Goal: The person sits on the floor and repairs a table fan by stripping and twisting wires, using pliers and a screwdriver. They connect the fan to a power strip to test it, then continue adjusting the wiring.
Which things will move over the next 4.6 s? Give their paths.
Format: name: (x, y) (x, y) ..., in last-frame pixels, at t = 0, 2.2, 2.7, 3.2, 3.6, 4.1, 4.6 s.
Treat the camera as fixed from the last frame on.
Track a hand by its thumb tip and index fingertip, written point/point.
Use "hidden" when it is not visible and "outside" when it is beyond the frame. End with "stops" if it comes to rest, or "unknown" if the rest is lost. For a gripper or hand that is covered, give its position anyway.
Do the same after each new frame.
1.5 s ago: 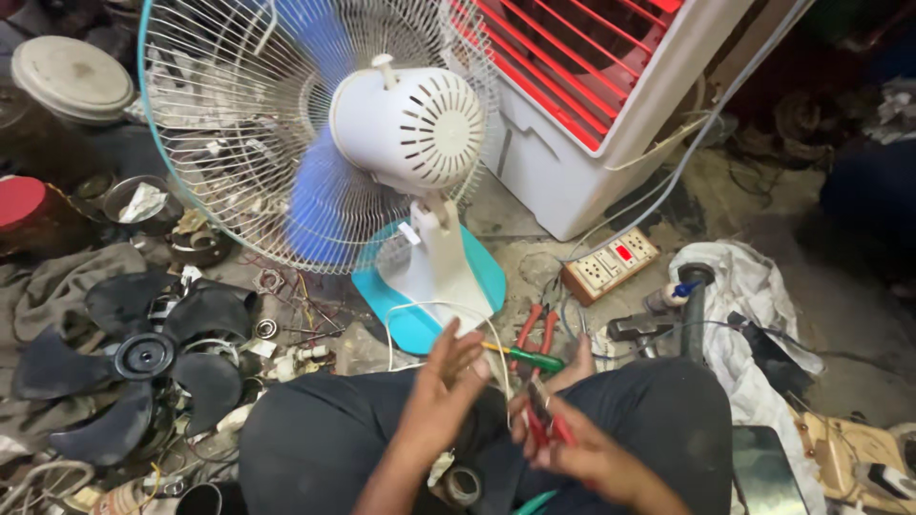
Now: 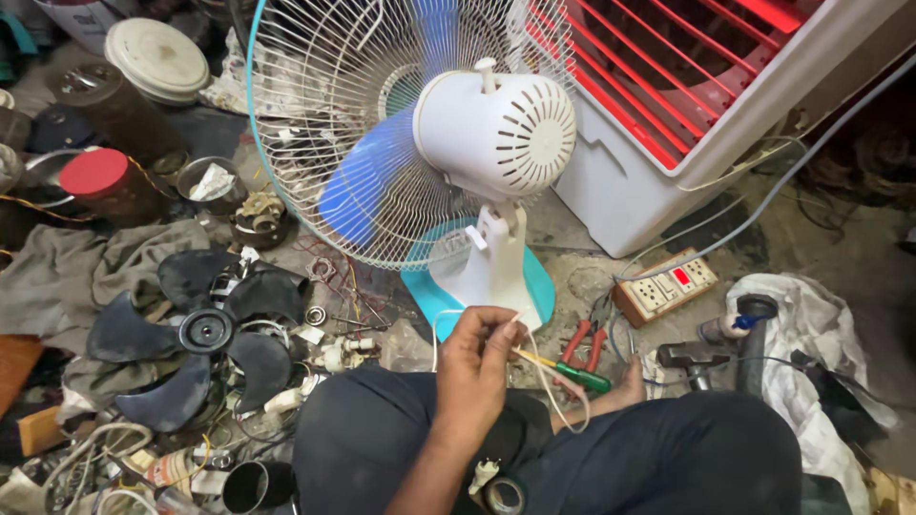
red-handled wire stripper: hidden hidden outside outside outside (718, 357) (727, 365)
white fan power cord: (541, 369) hidden (641, 297) (660, 292) (675, 289) (676, 298) (683, 308)

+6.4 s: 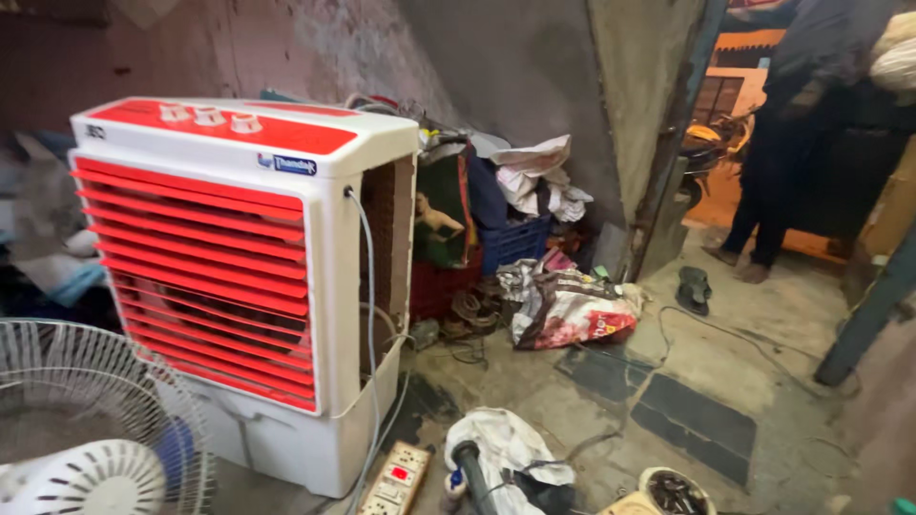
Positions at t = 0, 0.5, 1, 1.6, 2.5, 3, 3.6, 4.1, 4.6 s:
red-handled wire stripper: hidden (684, 255) (584, 370) outside outside outside outside outside outside
right hand: (367, 472)/(355, 489) (649, 265)/(667, 281) (720, 200)/(769, 215) outside outside outside outside outside outside/(345, 508)

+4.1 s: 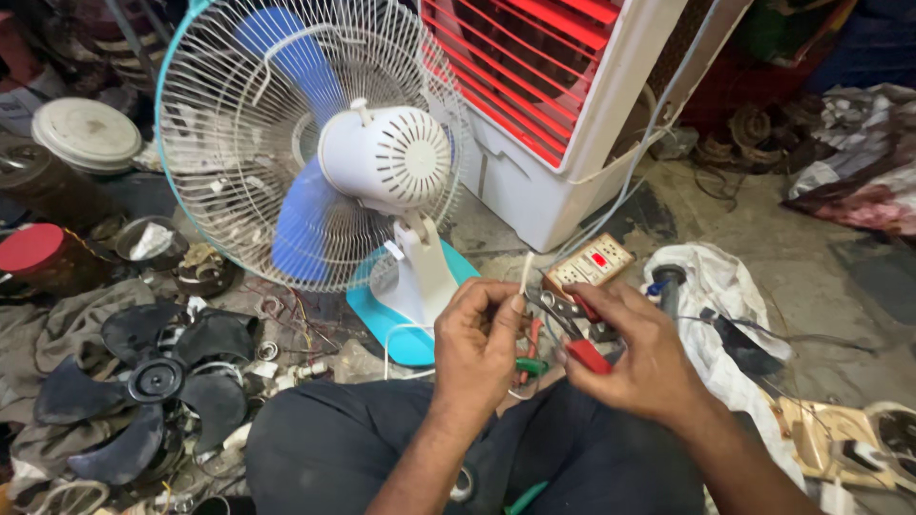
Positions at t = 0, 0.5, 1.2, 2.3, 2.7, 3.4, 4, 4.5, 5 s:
red-handled wire stripper: (578, 339) (606, 283) (560, 346) (554, 345) (550, 354) (550, 357) (556, 346) (535, 268) (539, 343)
white fan power cord: (522, 286) (538, 300) (491, 294) (501, 301) (496, 311) (494, 313) (485, 314) (509, 322) (483, 302)
left hand: (518, 299)/(523, 298) (528, 310)/(538, 315) (487, 305)/(489, 302) (496, 313)/(494, 309) (493, 322)/(491, 313) (491, 327)/(491, 320) (483, 325)/(481, 319) (497, 337)/(502, 321) (473, 309)/(481, 318)
right hand: (566, 358)/(577, 285) (569, 311)/(575, 255) (541, 362)/(546, 297) (552, 370)/(543, 293) (546, 376)/(539, 300) (546, 378)/(537, 308) (552, 359)/(545, 295) (514, 299)/(506, 274) (524, 360)/(543, 299)

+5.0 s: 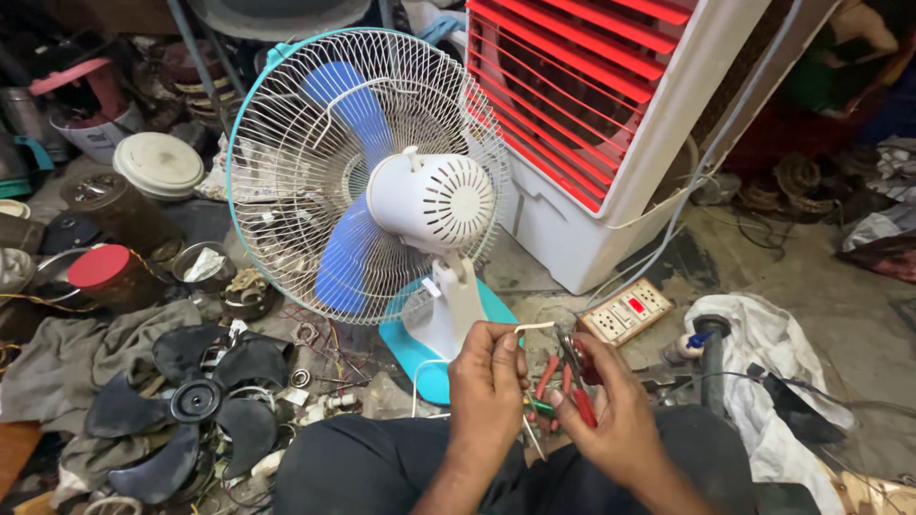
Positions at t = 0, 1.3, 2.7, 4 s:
red-handled wire stripper: (575, 375) (577, 397) (578, 395) (572, 391)
white fan power cord: (521, 329) (533, 345) (529, 354) (527, 354)
left hand: (511, 336)/(518, 346) (525, 356)/(525, 356) (521, 363)/(531, 370) (545, 388)/(519, 371)
right hand: (559, 391)/(581, 331) (565, 413)/(570, 348) stops

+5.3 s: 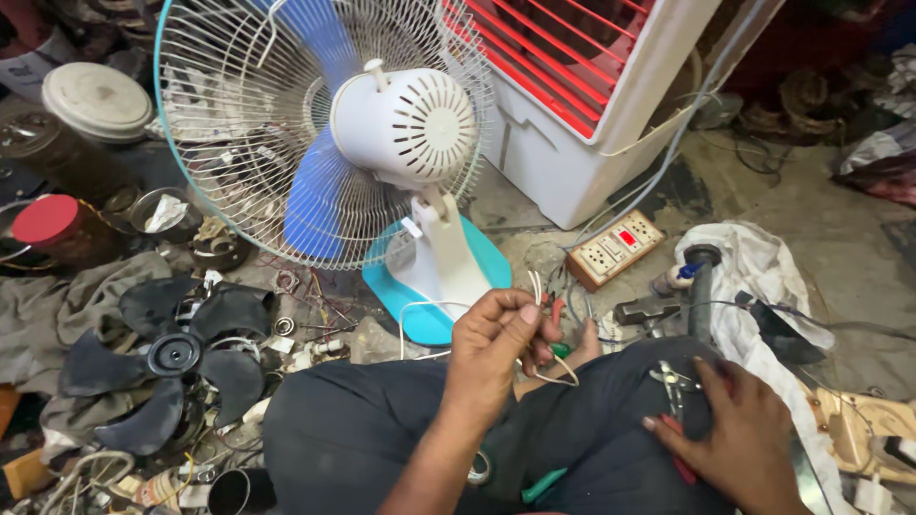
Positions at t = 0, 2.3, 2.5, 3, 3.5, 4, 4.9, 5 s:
red-handled wire stripper: (676, 415) hidden outside (693, 433) (649, 365) (642, 362) (623, 362) (624, 362)
white fan power cord: (538, 298) hidden (467, 339) (573, 300) (587, 344) (560, 328) (560, 336) (561, 335)
left hand: (530, 314)/(536, 310) (448, 238)/(442, 226) (455, 263)/(453, 246) (561, 309)/(564, 294) (572, 349)/(585, 331) (537, 337)/(553, 317) stops
right hand: (656, 411)/(702, 354) outside outside (672, 447)/(675, 398) (629, 366)/(620, 340) (623, 375)/(611, 314) (602, 384)/(578, 321) (601, 382)/(579, 324)

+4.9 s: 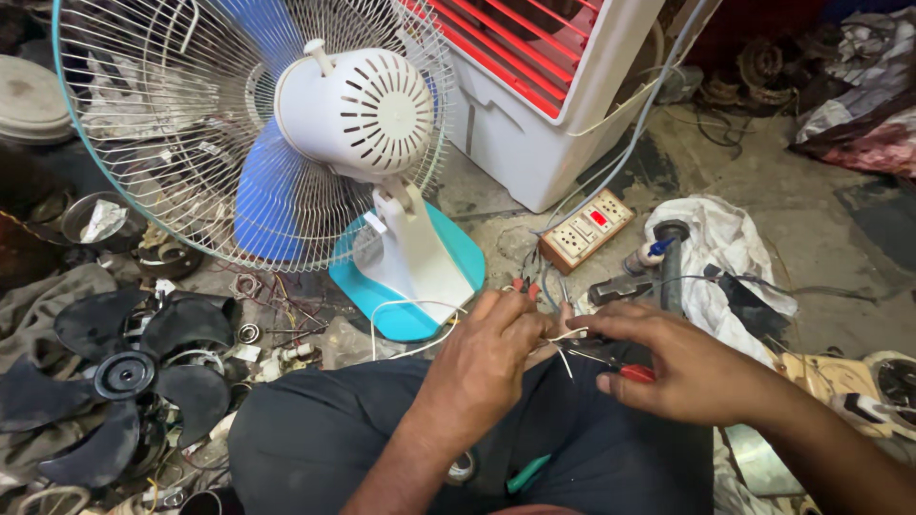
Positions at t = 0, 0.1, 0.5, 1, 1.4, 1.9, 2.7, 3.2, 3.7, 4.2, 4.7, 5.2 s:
red-handled wire stripper: (621, 363) (621, 363) (614, 361) (606, 353) (597, 356) (587, 360) (622, 367) (665, 368) stops
white fan power cord: (555, 340) (556, 340) (551, 337) (543, 332) (531, 328) (534, 336) (502, 324) (544, 335) (538, 345) (524, 335) (512, 333) (447, 324)
left hand: (533, 346)/(549, 329) (533, 345)/(549, 328) (530, 342)/(538, 328) (531, 344)/(532, 327) (522, 340)/(517, 322) (514, 341)/(511, 331) (492, 333)/(485, 314) (517, 346)/(534, 327) (519, 353)/(526, 347) (511, 340)/(519, 341) (497, 319)/(503, 320) (420, 273)/(428, 272)
right hand: (601, 388)/(571, 323) (600, 386)/(573, 325) (596, 382)/(572, 327) (595, 378)/(570, 329) (590, 373)/(563, 309) (585, 383)/(555, 326) (614, 387)/(594, 316) (556, 351)/(554, 319) (550, 341)/(549, 343) (536, 340)/(531, 320) (526, 338)/(518, 327) (560, 328)/(551, 320)

